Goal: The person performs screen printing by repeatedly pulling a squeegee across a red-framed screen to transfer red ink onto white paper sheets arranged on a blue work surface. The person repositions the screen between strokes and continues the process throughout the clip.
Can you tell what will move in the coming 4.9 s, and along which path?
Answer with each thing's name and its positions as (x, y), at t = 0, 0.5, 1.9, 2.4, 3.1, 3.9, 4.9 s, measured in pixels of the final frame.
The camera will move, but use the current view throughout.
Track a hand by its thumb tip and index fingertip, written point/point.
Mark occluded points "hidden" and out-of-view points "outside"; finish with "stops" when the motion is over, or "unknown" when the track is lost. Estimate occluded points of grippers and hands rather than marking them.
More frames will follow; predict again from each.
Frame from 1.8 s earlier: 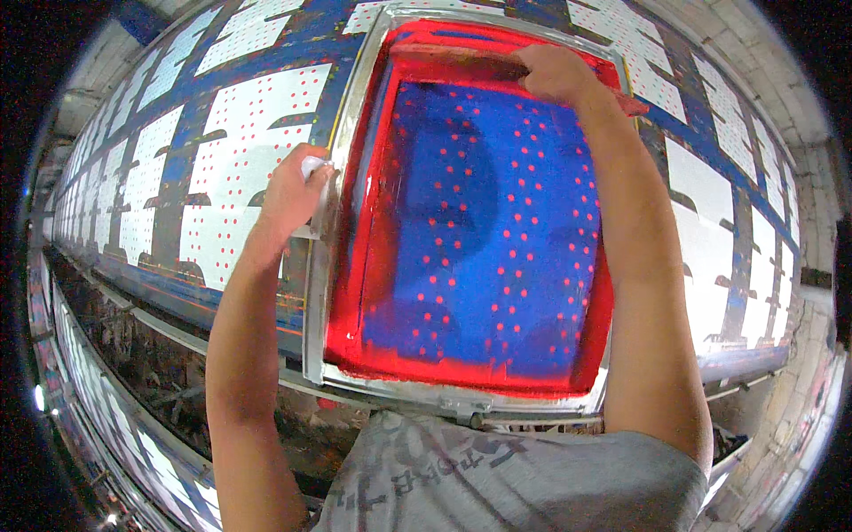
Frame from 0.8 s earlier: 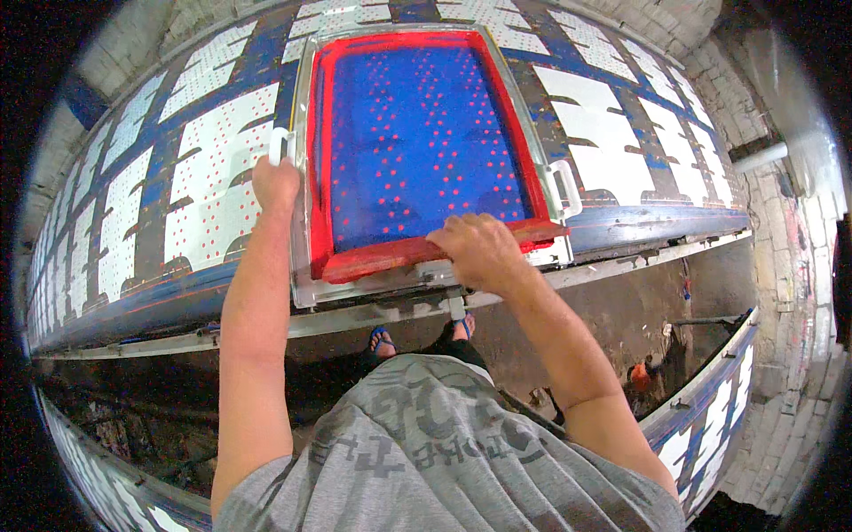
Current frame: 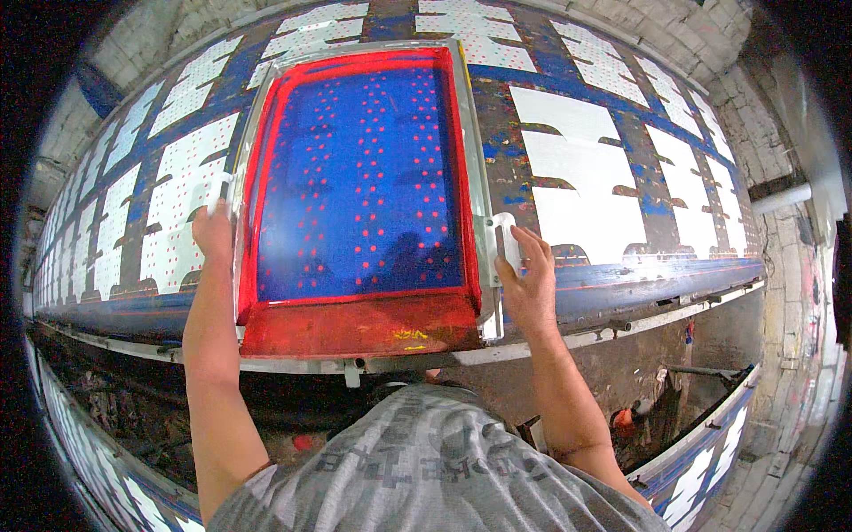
screen printing frame with blue mesh: (359, 189) (371, 179) (588, 177) (589, 176) (555, 180) (578, 188) (554, 176)
red-stained wooden squeegee: (359, 327) (361, 335) (587, 305) (589, 306) (593, 300) (599, 304) (545, 78)
left hand: (219, 199)/(215, 205) (216, 207)/(213, 209) (423, 169)/(418, 175) (432, 174)/(427, 182) (441, 186)/(430, 191) (452, 187)/(445, 183) (450, 189)/(441, 188)
right hand: (499, 259)/(514, 228) (502, 259)/(507, 233) (663, 245)/(660, 236) (662, 249)/(660, 237) (621, 325)/(616, 303) (614, 316)/(598, 292) (560, 81)/(547, 73)

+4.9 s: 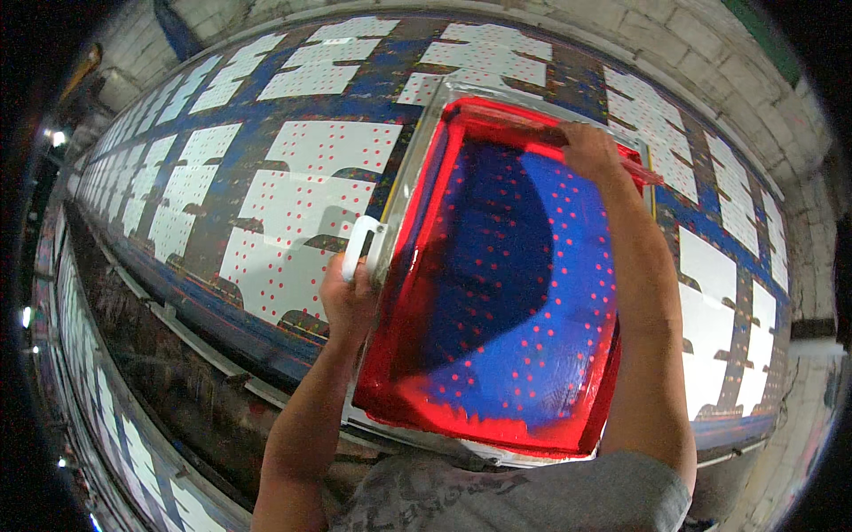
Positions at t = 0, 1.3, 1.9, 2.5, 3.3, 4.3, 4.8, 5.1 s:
screen printing frame with blue mesh: (503, 273) (512, 284) (518, 265) (533, 286) (609, 300) (692, 342) (700, 341) (661, 317)
red-stained wooden squeegee: (552, 140) (487, 414) (491, 443) (482, 430) (566, 451) (658, 451) (667, 448) (669, 450)
left hand: (360, 261)/(356, 256) (383, 247)/(373, 238) (355, 231)/(346, 218) (337, 232)/(333, 230) (394, 229)/(390, 230) (587, 314)/(579, 321) (592, 310)/(584, 315) (585, 307)/(579, 308)
right hand: (570, 146)/(559, 133) (500, 431)/(493, 415) (486, 482)/(496, 455) (614, 405)/(627, 381) (683, 397)/(689, 377) (722, 405)/(724, 395) (726, 401)/(729, 392) (710, 424)/(726, 408)

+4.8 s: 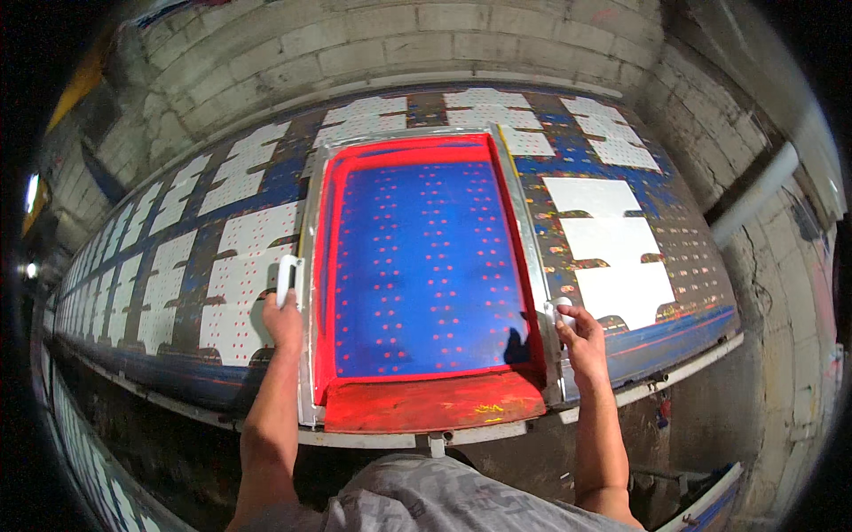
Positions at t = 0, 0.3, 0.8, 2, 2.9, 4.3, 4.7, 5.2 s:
screen printing frame with blue mesh: (426, 271) (425, 276) (435, 278) (416, 278) (410, 282) (435, 277) (423, 274) (435, 276)
red-stained wooden squeegee: (435, 403) (439, 405) (432, 403) (423, 304) (414, 167) (436, 399) (444, 409) (445, 404)
left hand: (290, 291)/(289, 297) (292, 292)/(288, 295) (302, 292)/(295, 294) (307, 295)/(299, 286) (297, 306)/(293, 298) (303, 283)/(297, 278) (285, 290)/(281, 285) (284, 292)/(282, 292)
right hand: (557, 323)/(559, 310) (531, 359)/(539, 328) (472, 423)/(458, 398) (448, 305)/(430, 294) (428, 162)/(423, 160) (433, 422)/(432, 387) (484, 410)/(482, 382) (556, 330)/(560, 308)

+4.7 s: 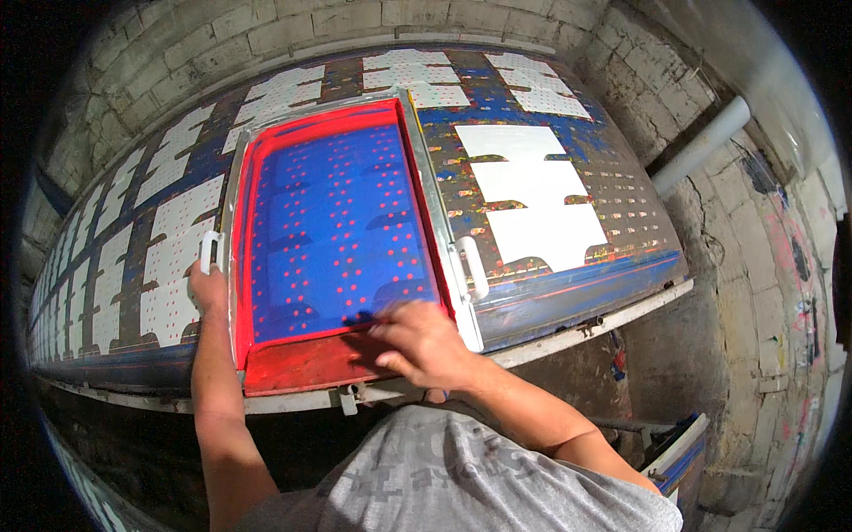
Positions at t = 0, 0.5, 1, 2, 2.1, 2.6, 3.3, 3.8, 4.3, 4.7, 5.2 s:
screen printing frame with blue mesh: (341, 234) (342, 232) (353, 220) (521, 203) (519, 203) (527, 206) (524, 203) (530, 210) (520, 210) (509, 205) (505, 206)
red-stained wooden squeegee: (346, 360) (353, 357) (363, 354) (554, 311) (553, 310) (556, 308) (557, 293) (568, 308) (530, 201) (491, 121) (484, 106)
left hand: (211, 266)/(206, 262) (210, 268)/(208, 268) (208, 265)/(209, 263) (384, 221)/(378, 218) (386, 221)/(380, 219) (393, 226)/(385, 218) (411, 221)/(395, 206) (418, 221)/(405, 207) (407, 224)/(396, 214) (406, 235)/(395, 219) (406, 239)/(393, 226)
right hand: (388, 360)/(382, 330) (466, 273)/(470, 251) (484, 250)/(487, 228) (627, 236)/(624, 226) (627, 236)/(623, 226) (626, 253)/(626, 232) (587, 292)/(569, 279) (592, 304)/(573, 288) (550, 199)/(534, 186) (507, 123)/(496, 116) (497, 105)/(490, 100)

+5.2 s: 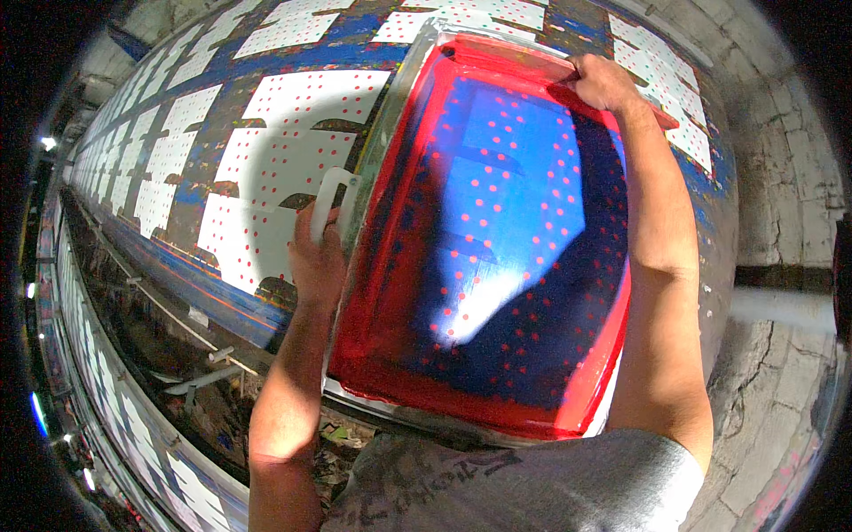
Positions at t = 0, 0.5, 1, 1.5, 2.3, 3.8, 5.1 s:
screen printing frame with blue mesh: (495, 233) (505, 244) (509, 252) (522, 252) (536, 265) (242, 421) outside
red-stained wooden squeegee: (559, 77) (550, 138) (508, 311) (470, 410) (456, 400) (373, 465) outside
left hand: (328, 227)/(323, 205) (329, 218)/(325, 197) (341, 204)/(335, 182) (339, 195)/(333, 175) (312, 193)/(307, 192) (200, 444)/(201, 439) outside
right hand: (575, 82)/(571, 72) (556, 154)/(558, 135) (527, 335)/(521, 312) (450, 437)/(473, 404) (620, 406)/(638, 375) (459, 434)/(426, 380) (339, 531)/(313, 526)

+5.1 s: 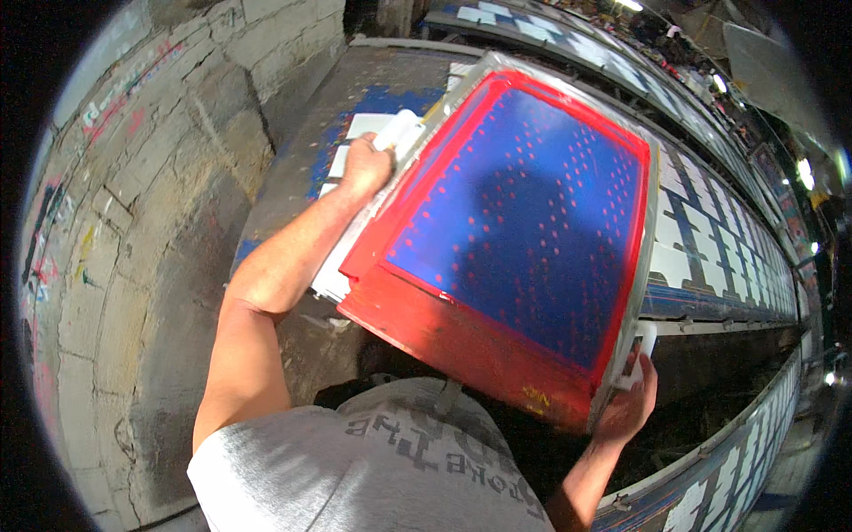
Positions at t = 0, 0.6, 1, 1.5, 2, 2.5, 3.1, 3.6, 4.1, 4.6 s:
screen printing frame with blue mesh: (513, 237) (370, 163) (379, 177) (387, 181) (382, 198) (387, 194) (385, 194) (389, 193) (381, 192) (376, 188)
red-stained wooden squeegee: (466, 350) (354, 252) (362, 264) (368, 275) (363, 274) (360, 262) (344, 261) (335, 255) (382, 167) (399, 110)
left hand: (390, 149)/(388, 144) (263, 160)/(262, 160) (269, 176)/(267, 177) (273, 181)/(271, 183) (277, 189)/(276, 186) (294, 169)/(295, 163) (305, 160)/(310, 150) (307, 164)/(309, 150) (294, 166)/(300, 152) (287, 167)/(294, 158)
right hand: (640, 384)/(641, 355) (493, 216)/(490, 204) (495, 228)/(492, 221) (501, 248)/(495, 237) (446, 267)/(451, 234) (409, 292)/(392, 265) (381, 274)/(370, 260) (369, 276)/(354, 250) (395, 174)/(387, 163) (406, 109)/(400, 106)

